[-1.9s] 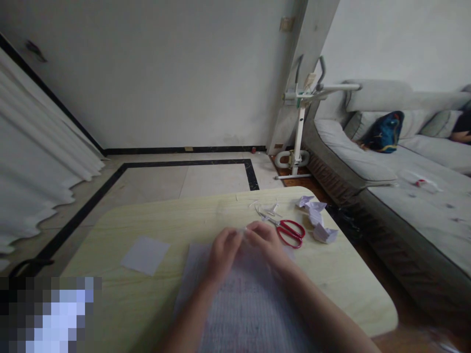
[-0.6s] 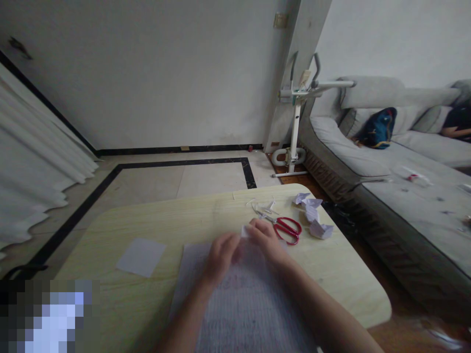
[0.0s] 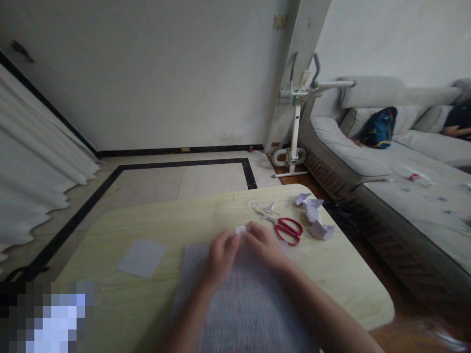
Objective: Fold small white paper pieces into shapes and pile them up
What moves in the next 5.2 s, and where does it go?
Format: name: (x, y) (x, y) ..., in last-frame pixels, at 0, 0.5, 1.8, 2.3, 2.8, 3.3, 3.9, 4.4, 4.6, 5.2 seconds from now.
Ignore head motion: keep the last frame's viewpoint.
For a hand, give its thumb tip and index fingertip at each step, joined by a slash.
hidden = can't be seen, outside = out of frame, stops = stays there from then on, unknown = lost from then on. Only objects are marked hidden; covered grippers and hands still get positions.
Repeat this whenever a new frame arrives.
left hand: (239, 236)/(238, 247) (236, 234)/(237, 236) (237, 234)/(238, 237) (236, 234)/(239, 236) (241, 237)/(241, 245) (237, 234)/(240, 234) (235, 233)/(239, 234) (234, 231)/(236, 233) (233, 231)/(235, 232) (227, 226)/(228, 230)

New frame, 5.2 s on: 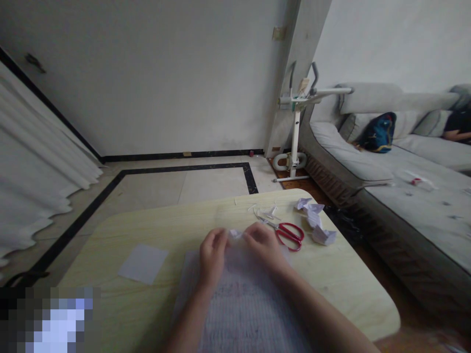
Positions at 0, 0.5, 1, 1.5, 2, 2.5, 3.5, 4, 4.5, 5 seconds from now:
left hand: (228, 231)/(229, 235) (233, 234)/(232, 232) (229, 232)/(230, 235) (234, 234)/(234, 236) (238, 237)/(237, 249) (238, 236)/(237, 244) (240, 239)/(239, 241) (241, 240)/(241, 246) (236, 236)/(235, 252) (233, 234)/(237, 239)

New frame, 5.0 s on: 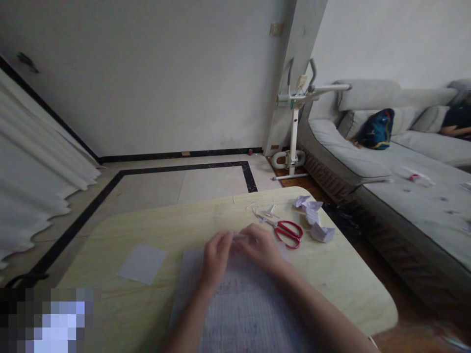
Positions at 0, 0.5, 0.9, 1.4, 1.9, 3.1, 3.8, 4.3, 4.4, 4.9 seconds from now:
small white folded paper: (238, 236) (236, 235) (234, 235) (233, 237) (236, 240) (244, 236) (251, 233) stops
left hand: (232, 233)/(236, 237) (236, 237)/(236, 226) (232, 236)/(229, 225) (230, 239)/(234, 234) (237, 243)/(242, 239) (243, 240)/(242, 239) (251, 240)/(250, 238) (249, 239)/(252, 239) stops
right hand: (239, 241)/(239, 240) (245, 230)/(244, 235) (242, 241)/(236, 233) (239, 242)/(235, 237) (243, 236)/(244, 245) (251, 224)/(252, 226) (255, 238)/(254, 238) (255, 238)/(255, 237) (254, 238)/(255, 237) (254, 239)/(256, 242)

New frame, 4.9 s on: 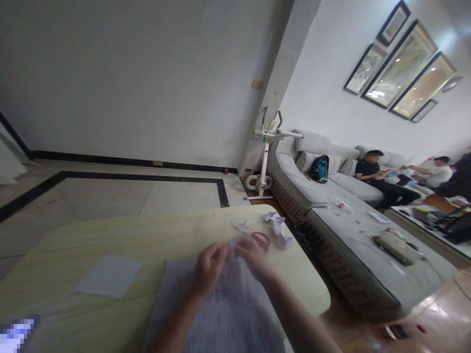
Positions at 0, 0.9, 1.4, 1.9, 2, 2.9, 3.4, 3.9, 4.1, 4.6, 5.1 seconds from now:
white folded paper shape: (283, 241) (283, 241) (283, 241) (283, 241) (284, 242) (286, 248) (294, 259) (276, 251) (261, 250) (256, 254) (256, 253)
left hand: (227, 248)/(232, 248) (220, 250)/(222, 249) (219, 253)/(220, 251) (219, 252)/(219, 252) (219, 253)/(219, 252) (222, 267)/(223, 262) (271, 266)/(266, 256) (258, 250)/(254, 242) (246, 248)/(241, 240) (241, 246)/(238, 241) (239, 249)/(239, 240)
right hand: (233, 247)/(233, 250) (298, 231)/(296, 233) (287, 236)/(285, 237) (288, 238)/(286, 240) (287, 239)/(286, 241) (287, 254)/(283, 253) (286, 265)/(282, 262) (268, 266)/(265, 265) (256, 270)/(252, 267) (251, 272)/(244, 260) (252, 269)/(247, 264)

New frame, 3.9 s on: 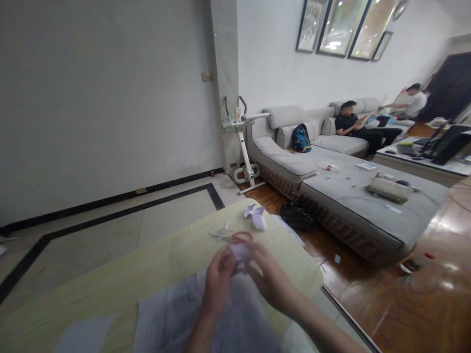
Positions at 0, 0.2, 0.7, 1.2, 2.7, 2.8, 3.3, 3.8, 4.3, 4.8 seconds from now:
white folded paper shape: (240, 255) (224, 261) (218, 268) (219, 266) (224, 272) (226, 273) (224, 278) (220, 284) stops
left hand: (235, 253)/(235, 244) (222, 257)/(221, 247) (216, 257)/(218, 250) (216, 260)/(219, 249) (219, 266)/(227, 256) (219, 266)/(226, 257) (217, 272)/(224, 266) (213, 283)/(222, 277) (207, 282)/(221, 275) (218, 286)/(224, 270)
right hand: (248, 267)/(244, 268) (236, 277)/(230, 276) (231, 281)/(219, 273) (230, 278)/(224, 274) (242, 284)/(238, 289) (241, 288)/(238, 292) (242, 302)/(237, 307) (248, 311)/(241, 320) (249, 321)/(239, 329) (246, 317)/(236, 326)

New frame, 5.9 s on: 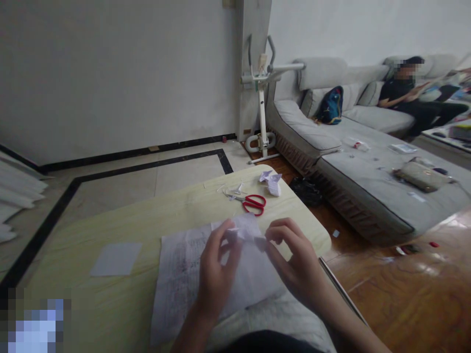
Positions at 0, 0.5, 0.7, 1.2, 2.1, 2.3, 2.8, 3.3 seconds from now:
white folded paper shape: (246, 238) (246, 239) (246, 238) (244, 238) (246, 237) (248, 242) (255, 242) (257, 239)
left hand: (238, 241)/(233, 225) (242, 243)/(239, 225) (239, 245)/(238, 224) (239, 241)/(234, 228) (243, 245)/(242, 231) (246, 247)/(247, 235) (251, 248)/(251, 233) (249, 248)/(250, 248)
right hand: (266, 244)/(266, 247) (257, 242)/(259, 245) (258, 240)/(259, 243) (256, 240)/(256, 241) (253, 241)/(253, 244) (255, 244)/(255, 247) (258, 245)/(253, 245) (262, 242)/(256, 242)

